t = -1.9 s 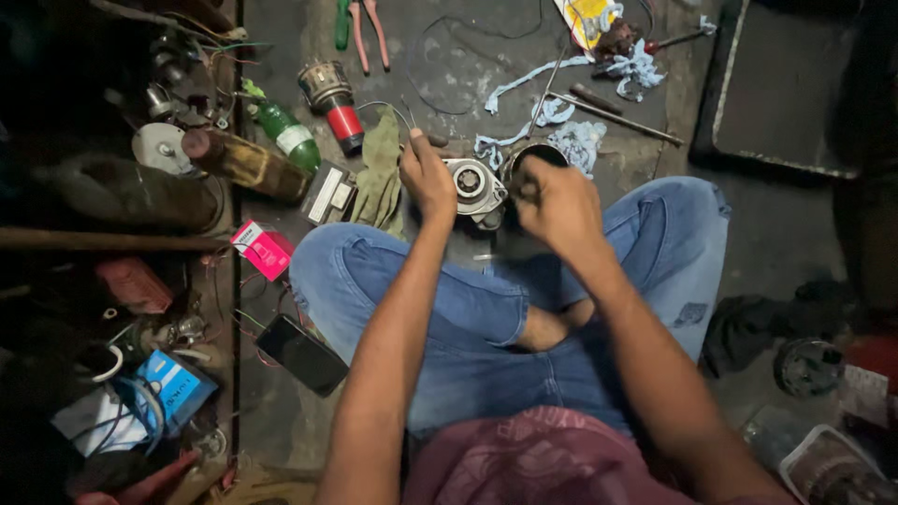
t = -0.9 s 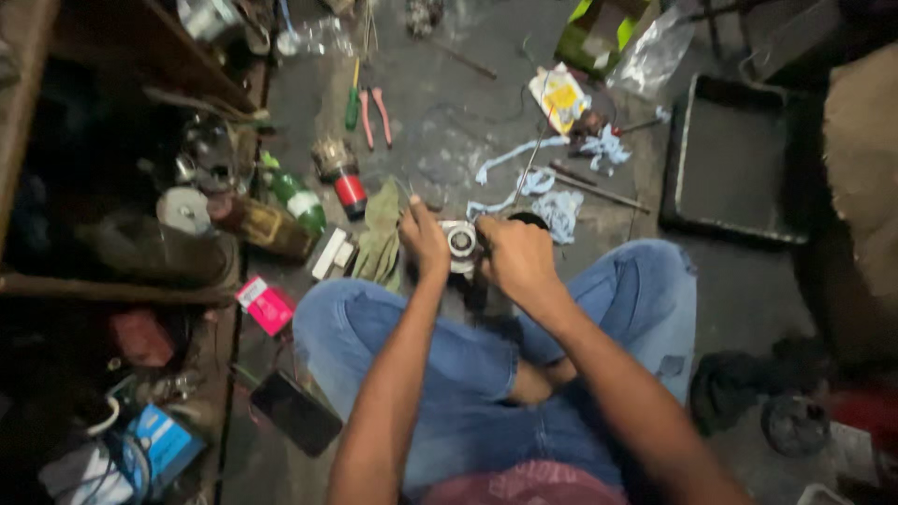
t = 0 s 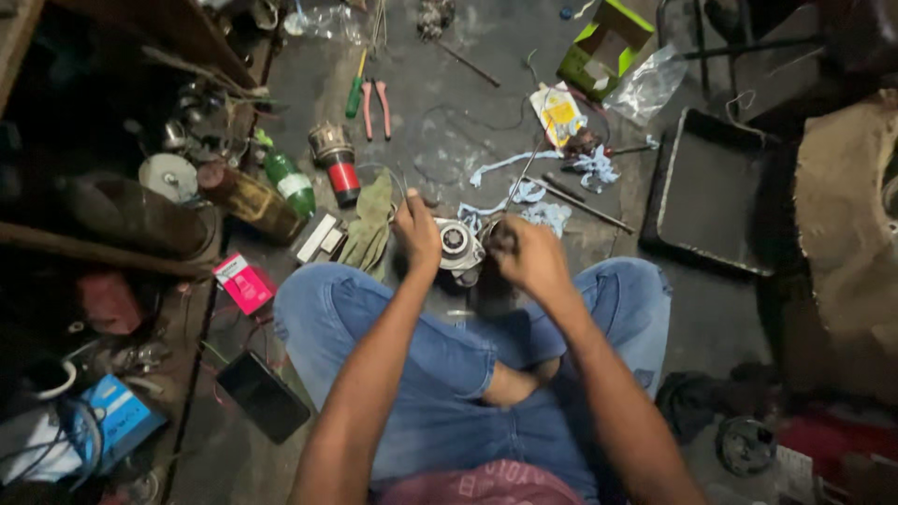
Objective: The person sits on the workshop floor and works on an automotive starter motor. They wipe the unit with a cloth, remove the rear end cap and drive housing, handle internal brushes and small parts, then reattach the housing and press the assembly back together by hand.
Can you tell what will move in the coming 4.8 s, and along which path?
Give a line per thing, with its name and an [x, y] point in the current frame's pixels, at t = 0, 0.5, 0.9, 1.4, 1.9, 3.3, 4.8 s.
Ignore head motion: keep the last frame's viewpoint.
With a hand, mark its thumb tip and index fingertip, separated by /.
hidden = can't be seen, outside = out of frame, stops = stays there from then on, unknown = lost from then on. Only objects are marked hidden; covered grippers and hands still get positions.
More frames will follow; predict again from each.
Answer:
wooden-handled screwdriver: [501, 241] [487, 258] [506, 245] [494, 252] [501, 245] [492, 276] [533, 239]
left hand: [411, 187]/[428, 204] [411, 188]/[426, 202] [412, 188]/[426, 202] [410, 188]/[425, 201] [412, 188]/[428, 203] [414, 192]/[431, 206] [391, 188]/[438, 193]
right hand: [498, 251]/[500, 235] [493, 263]/[493, 246] [504, 251]/[502, 235] [504, 254]/[503, 241] [500, 258]/[501, 243] [491, 284]/[494, 266] [509, 245]/[514, 238]

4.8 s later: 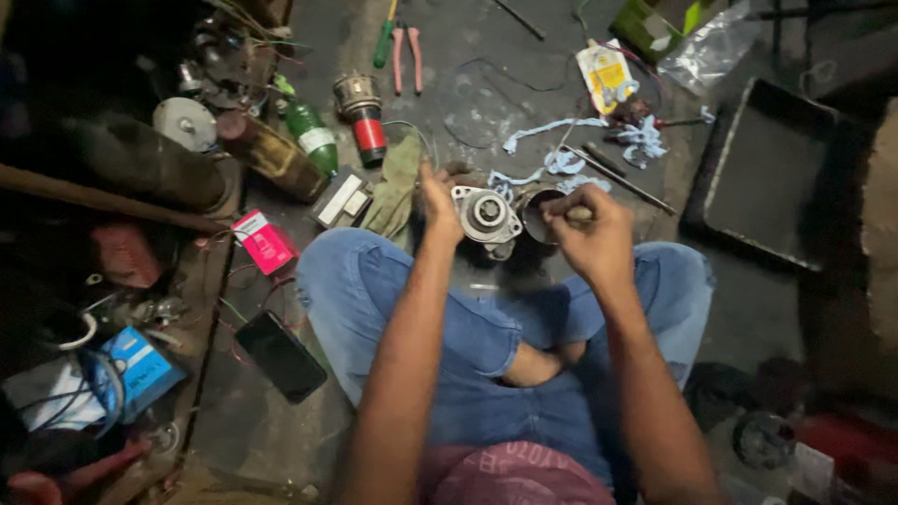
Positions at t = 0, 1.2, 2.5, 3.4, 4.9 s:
silver starter motor drive housing: [487, 216] [486, 215] [469, 228] [471, 226] [483, 231]
wooden-handled screwdriver: [574, 215] [480, 254] [494, 283] [528, 268] [521, 274]
left hand: [420, 147]/[469, 157] [410, 163]/[456, 161] [483, 228]/[463, 203] [458, 193]/[464, 187] [485, 257]/[488, 203]
right hand: [546, 219]/[552, 213] [472, 249]/[475, 242] [478, 278]/[482, 268] [499, 266]/[518, 267] [510, 263]/[514, 254]

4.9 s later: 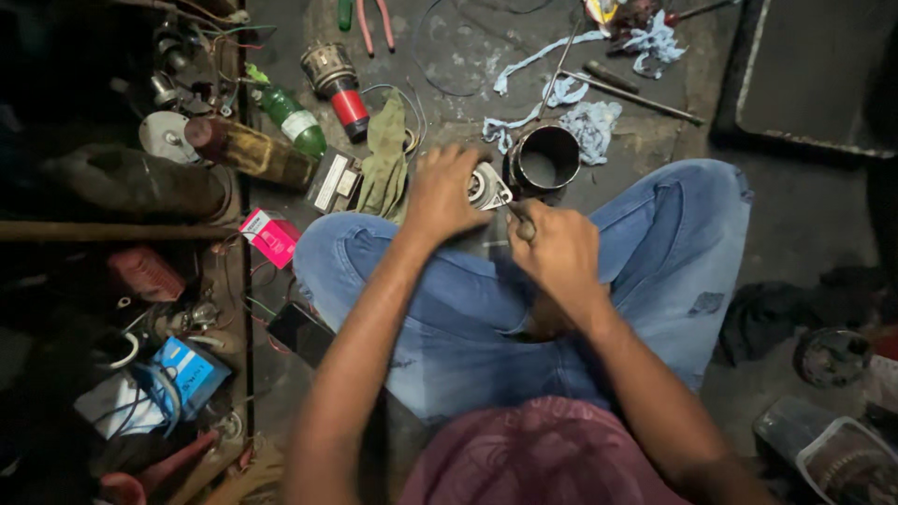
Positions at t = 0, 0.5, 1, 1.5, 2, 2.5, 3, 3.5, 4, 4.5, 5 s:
wooden-handled screwdriver: [523, 226] [518, 211] [523, 190] [524, 206] [508, 219] [536, 154] [519, 166] [508, 184] [537, 178] [532, 167] [532, 156]
right hand: [509, 217]/[514, 206] [511, 209]/[515, 199] [522, 201]/[524, 192] [526, 216]/[531, 202] [507, 214]/[516, 207] [525, 177]/[533, 159] [521, 182]/[518, 163] [515, 191]/[515, 175] [522, 194]/[526, 180] [526, 184]/[527, 168] [530, 180]/[523, 166]

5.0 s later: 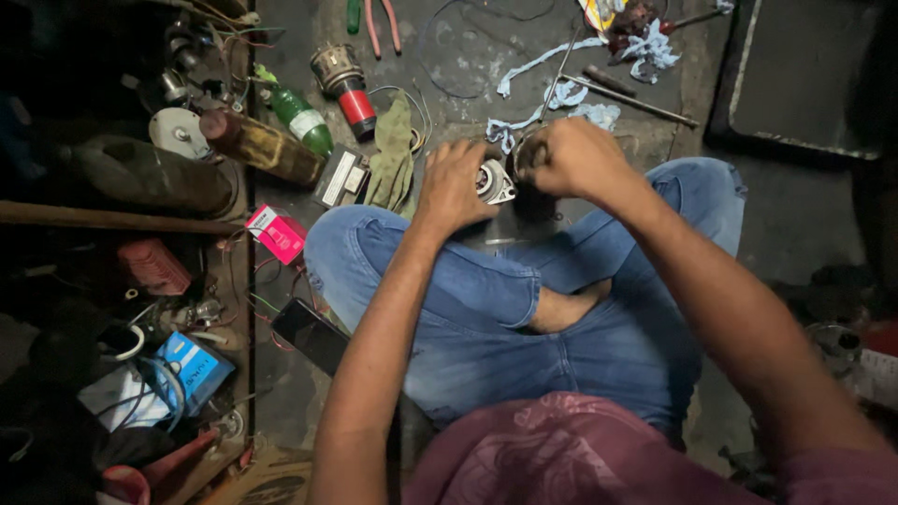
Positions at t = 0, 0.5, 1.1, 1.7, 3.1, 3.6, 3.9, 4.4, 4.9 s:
wooden-handled screwdriver: [536, 156] [533, 167] [528, 163] [531, 201] [564, 196] [539, 189] [540, 179] [541, 165] [528, 180]
right hand: [534, 179]/[526, 165] [529, 185]/[527, 168] [533, 180]/[528, 162] [525, 196]/[527, 188] [535, 193]/[543, 184] [521, 203]/[530, 187] [510, 177]/[516, 164] [530, 186]/[528, 163] [528, 193]/[522, 177]

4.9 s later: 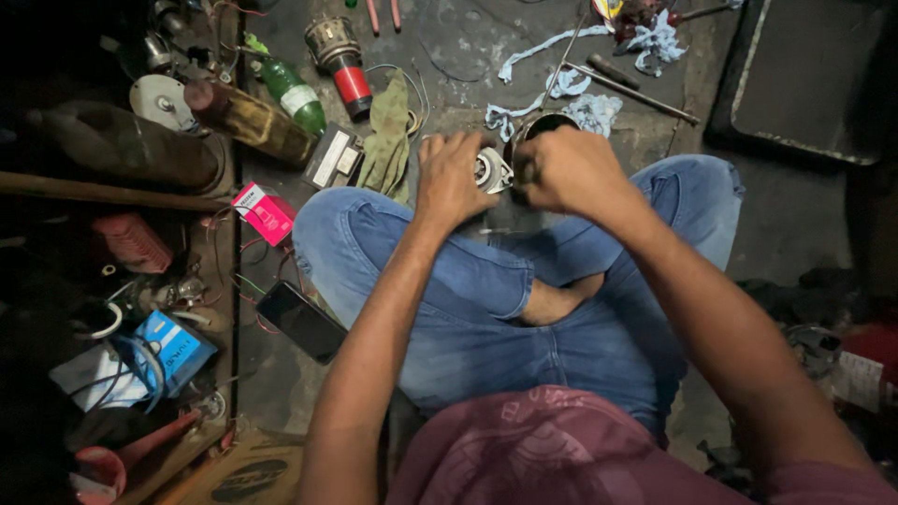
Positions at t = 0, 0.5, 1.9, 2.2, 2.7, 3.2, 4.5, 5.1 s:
silver starter motor drive housing: [487, 170] [487, 170] [487, 169] [486, 169] [483, 169] [483, 168] [477, 178] [464, 178]
wooden-handled screwdriver: [528, 171] [519, 170] [514, 211] [514, 213] [536, 161] [543, 215] [539, 190] [546, 221]
left hand: [493, 197]/[487, 144] [492, 192]/[486, 141] [493, 195]/[485, 142] [492, 198]/[483, 144] [490, 194]/[481, 142] [491, 193]/[476, 139] [475, 209]/[497, 139] [474, 211]/[477, 134]
right hand: [526, 185]/[521, 167] [527, 185]/[522, 165] [516, 210]/[523, 201] [513, 211]/[520, 203] [521, 181]/[524, 166] [519, 208]/[525, 197] [511, 189]/[521, 181] [523, 210]/[520, 206]

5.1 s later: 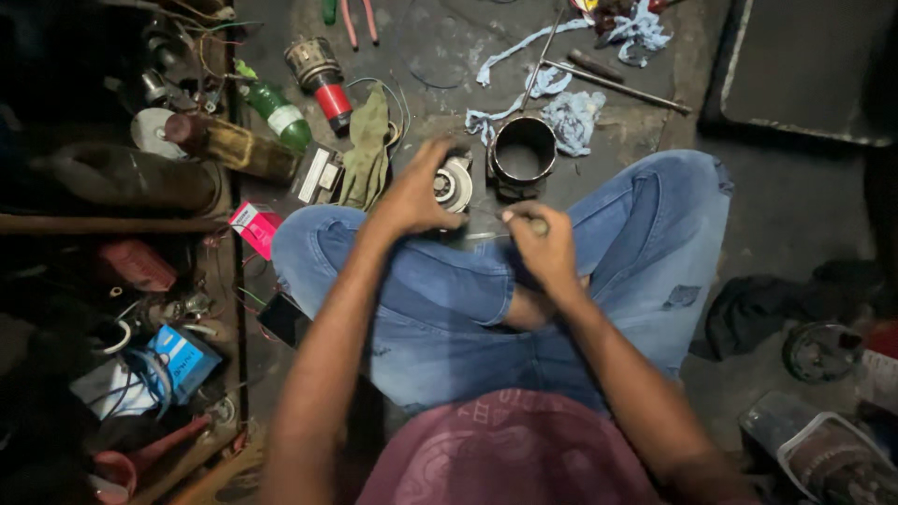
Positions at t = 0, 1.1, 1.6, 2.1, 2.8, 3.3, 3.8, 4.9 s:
wooden-handled screwdriver: [535, 224] [531, 179] [519, 237] [515, 216] [490, 219] [516, 207] [511, 196] [501, 195]
left hand: [461, 218]/[459, 141] [456, 218]/[450, 140] [436, 233]/[461, 158] [467, 207]/[433, 136] [468, 208]/[434, 138] [464, 210]/[433, 135] [463, 210]/[438, 141] [465, 205]/[442, 138]
right hand: [510, 214]/[508, 211] [505, 185]/[498, 175] [500, 230]/[496, 215] [495, 207]/[497, 188] [476, 207]/[480, 187] [497, 199]/[499, 183] [493, 191]/[496, 180] [487, 190]/[488, 175]

